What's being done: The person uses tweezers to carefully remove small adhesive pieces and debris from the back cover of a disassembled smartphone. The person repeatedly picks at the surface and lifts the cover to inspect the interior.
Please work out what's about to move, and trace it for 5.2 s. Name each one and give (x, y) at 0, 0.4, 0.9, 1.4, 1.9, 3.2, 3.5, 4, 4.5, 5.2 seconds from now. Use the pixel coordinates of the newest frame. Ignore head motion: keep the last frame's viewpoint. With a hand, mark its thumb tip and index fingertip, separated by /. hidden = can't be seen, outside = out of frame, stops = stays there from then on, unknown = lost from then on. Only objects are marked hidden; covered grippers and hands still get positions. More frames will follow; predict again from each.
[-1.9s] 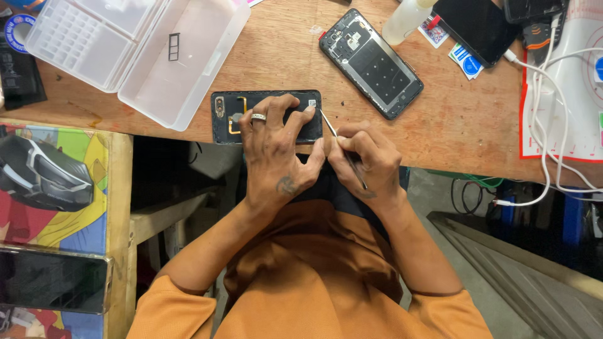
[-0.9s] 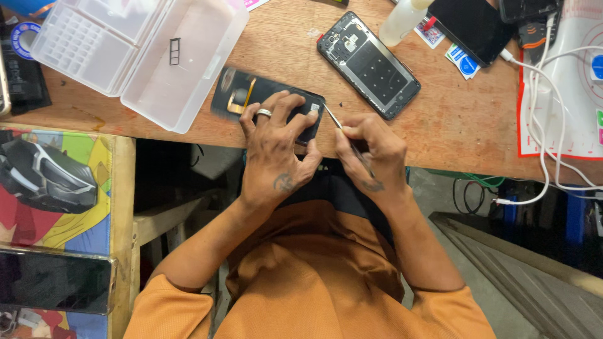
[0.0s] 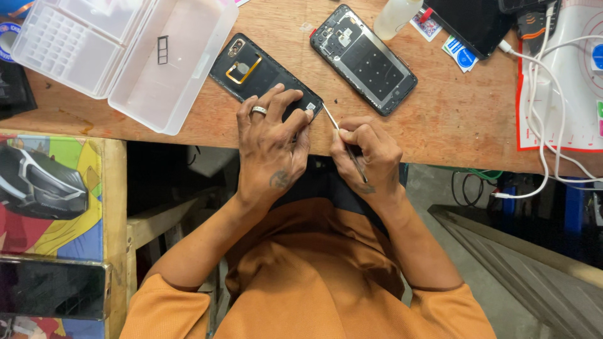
left hand: (308, 127)/(310, 119) (308, 125)/(308, 117) (306, 126)/(309, 118) (305, 128)/(308, 120) (307, 128)/(308, 118) (304, 126)/(307, 116) (304, 125)/(308, 115) (304, 125)/(307, 116) (309, 117)/(309, 104) (309, 120)/(308, 91)
right hand: (338, 133)/(350, 139) (331, 140)/(344, 146) (333, 139)/(347, 146) (333, 133)/(348, 141) (336, 133)/(349, 141) (328, 135)/(342, 138) (325, 134)/(337, 136) (326, 131)/(336, 132) (330, 137)/(344, 141) (327, 135)/(339, 135)

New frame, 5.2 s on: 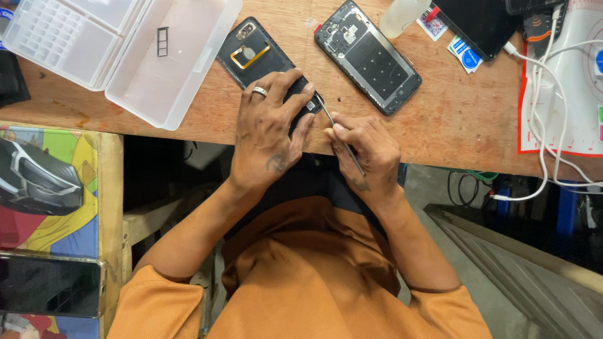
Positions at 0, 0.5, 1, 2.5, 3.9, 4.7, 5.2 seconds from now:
metal tweezers: (341, 136) (346, 145) (341, 139) (342, 133) (342, 140) (342, 145) (341, 151)
right hand: (329, 132)/(341, 133) (332, 136)/(345, 139) (326, 132)/(339, 134) (329, 129)/(341, 131) (327, 131)/(342, 134) (333, 131)/(344, 139) (331, 138)/(343, 147)

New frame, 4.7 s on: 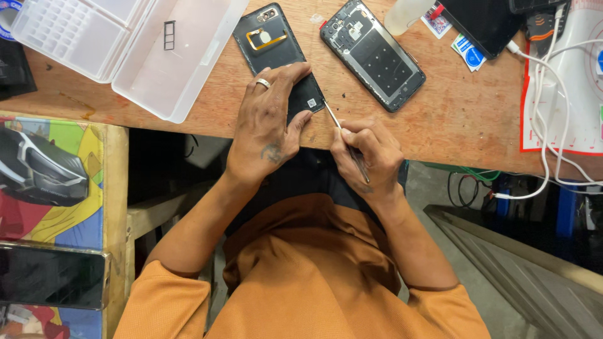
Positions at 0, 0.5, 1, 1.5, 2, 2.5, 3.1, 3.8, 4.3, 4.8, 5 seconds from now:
metal tweezers: (347, 142) (346, 148) (344, 144) (350, 145) (347, 139) (348, 147) (349, 139) (362, 136) (373, 139) (381, 135) (390, 132)
left hand: (308, 114)/(306, 65) (307, 115)/(306, 66) (307, 115)/(305, 65) (308, 113)/(305, 65) (311, 112)/(308, 68) (312, 112)/(307, 67) (311, 112)/(308, 70) (322, 100)/(329, 88) (320, 96)/(325, 97) (319, 76)/(322, 80) (343, 62)/(325, 73)
right hand: (338, 128)/(350, 137) (336, 135)/(348, 144) (334, 132)/(346, 139) (340, 131)/(354, 141) (338, 128)/(353, 137) (341, 133)/(355, 143) (338, 126)/(353, 136) (353, 126)/(361, 135) (365, 127)/(372, 135) (373, 121)/(378, 129) (385, 118)/(392, 123)

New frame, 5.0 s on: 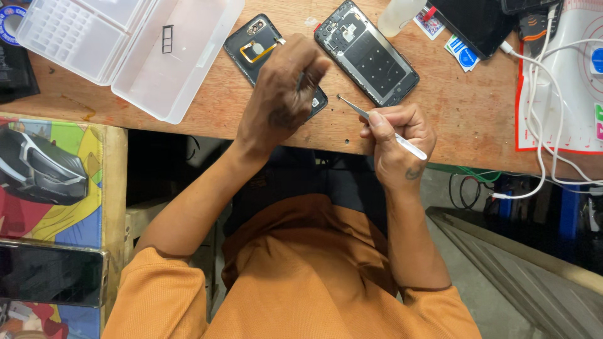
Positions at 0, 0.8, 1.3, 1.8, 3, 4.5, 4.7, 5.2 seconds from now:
black phone back cover: (275, 73) (275, 73) (272, 69) (271, 70) (268, 72) (279, 107) stops
metal tweezers: (382, 128) (374, 122) (351, 137) (342, 139) (340, 140) (343, 126) (343, 121) (367, 130)
left hand: (331, 59)/(315, 71) (305, 102)/(257, 126) (315, 110)/(315, 91) (315, 114)/(316, 101) (316, 112)/(315, 94) (320, 120)/(315, 85) (318, 116)/(315, 85) (333, 80)/(323, 75)
right hand: (377, 114)/(383, 119) (364, 113)/(371, 110) (341, 123)/(349, 126) (334, 127)/(344, 131) (331, 129)/(342, 136) (330, 116)/(340, 116) (332, 116)/(343, 117) (356, 121)/(367, 124)

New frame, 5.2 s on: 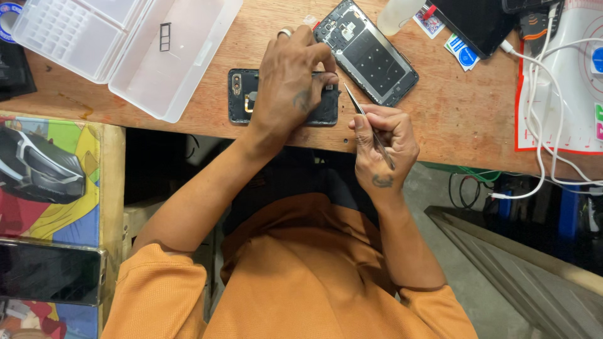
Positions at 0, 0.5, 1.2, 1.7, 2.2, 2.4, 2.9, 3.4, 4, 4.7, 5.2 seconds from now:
black phone back cover: (283, 98) (283, 98) (287, 112) (284, 98) (262, 83) (258, 80) (262, 75) (260, 72) (262, 73) (273, 100) (266, 107)
metal tweezers: (369, 127) (377, 119) (366, 97) (367, 89) (355, 92) (356, 95) (350, 99) (357, 96) (356, 99) (359, 97) (348, 102)
left hand: (336, 77)/(326, 72) (337, 74)/(332, 73) (332, 79)/(327, 80) (315, 106)/(286, 103) (291, 112)/(285, 109) (288, 101)/(283, 98) (294, 99)/(297, 105) (294, 97)/(290, 80) (299, 98)/(300, 70) (310, 105)/(301, 83) (299, 104)/(290, 74)
right hand: (358, 118)/(369, 121) (363, 117)/(367, 105) (338, 102)/(353, 99) (341, 89)/(353, 84) (324, 100)/(340, 85) (327, 99)/(340, 92) (335, 97)/(338, 89) (332, 100)/(342, 89) (330, 103)/(343, 91) (338, 85)/(352, 86) (327, 101)/(345, 94)

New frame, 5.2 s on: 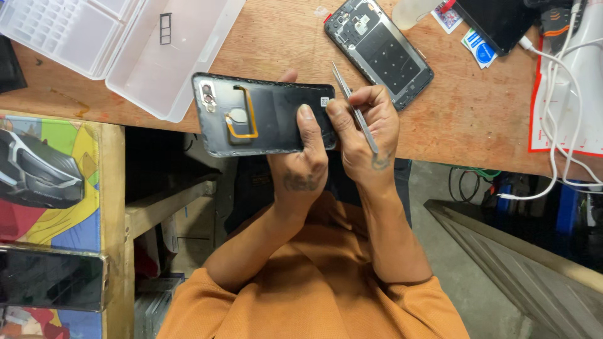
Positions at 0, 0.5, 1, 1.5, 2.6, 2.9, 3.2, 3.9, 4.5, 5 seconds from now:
black phone back cover: (269, 115) (268, 111) (285, 137) (270, 132) (260, 122) (268, 123) (255, 110) (254, 102) (267, 102) (250, 89)
metal tweezers: (355, 107) (354, 106) (359, 95) (362, 106) (350, 114) (358, 119) (356, 119) (352, 124) (353, 123) (366, 126)
left hand: (304, 112)/(294, 78) (308, 109)/(296, 81) (322, 124)/(312, 94) (313, 122)/(299, 84) (303, 105)/(289, 75) (313, 109)/(297, 79) (303, 93)/(280, 71) (305, 97)/(281, 72) (315, 98)/(301, 78) (298, 93)/(286, 72)
right hand: (333, 105)/(351, 98) (330, 117)/(352, 104) (349, 79)/(357, 93) (339, 100)/(336, 102) (331, 109)/(324, 107) (347, 96)/(332, 118) (337, 102)/(335, 117) (333, 120)/(327, 125) (338, 113)/(339, 125) (352, 100)/(350, 129)

